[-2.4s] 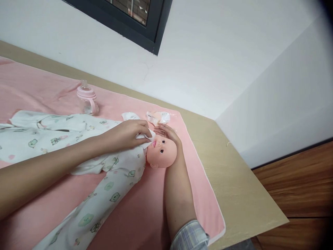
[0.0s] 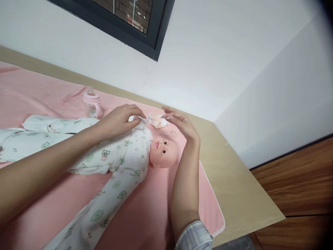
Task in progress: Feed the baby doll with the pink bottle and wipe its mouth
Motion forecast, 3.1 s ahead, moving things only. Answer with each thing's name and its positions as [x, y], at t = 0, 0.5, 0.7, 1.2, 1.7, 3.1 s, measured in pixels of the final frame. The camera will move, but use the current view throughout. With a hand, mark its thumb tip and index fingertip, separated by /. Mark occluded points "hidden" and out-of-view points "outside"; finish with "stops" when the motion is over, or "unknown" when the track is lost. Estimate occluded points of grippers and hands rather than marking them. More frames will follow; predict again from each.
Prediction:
white folded wipe: [138, 120] [147, 121] [165, 124] [162, 114] [158, 123] [158, 123]
pink baby bottle: [92, 103] [92, 103] [92, 103] [92, 103] [92, 103] [99, 93]
left hand: [141, 119]/[145, 121] [137, 114]/[143, 110] [129, 104]/[134, 100] [108, 87]/[113, 85] [98, 84]/[99, 78] [107, 99]/[96, 80]
right hand: [168, 117]/[163, 118] [157, 120]/[152, 123] [171, 124]/[168, 124] [164, 123]/[163, 122] [163, 125]/[162, 123] [173, 123]/[174, 122]

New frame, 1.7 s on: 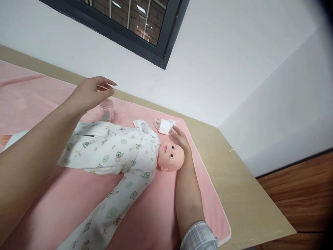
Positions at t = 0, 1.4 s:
pink baby bottle: [107, 108] [115, 99]
left hand: [116, 92]/[116, 87] [121, 105]/[113, 88]
right hand: [170, 129]/[169, 128] [179, 128]/[180, 127]

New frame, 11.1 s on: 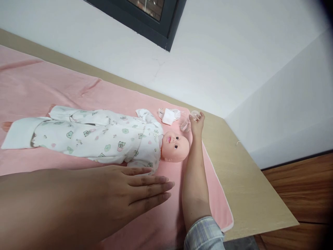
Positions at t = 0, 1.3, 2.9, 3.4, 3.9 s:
pink baby bottle: [189, 120] [194, 109] [114, 95] [109, 99] [109, 99]
left hand: outside/[172, 198] [148, 157]/[167, 150] [118, 100]/[113, 86] [121, 104]/[107, 90] [115, 86]/[90, 66]
right hand: [191, 116]/[200, 112] [193, 108]/[204, 103] [183, 126]/[189, 123] unknown

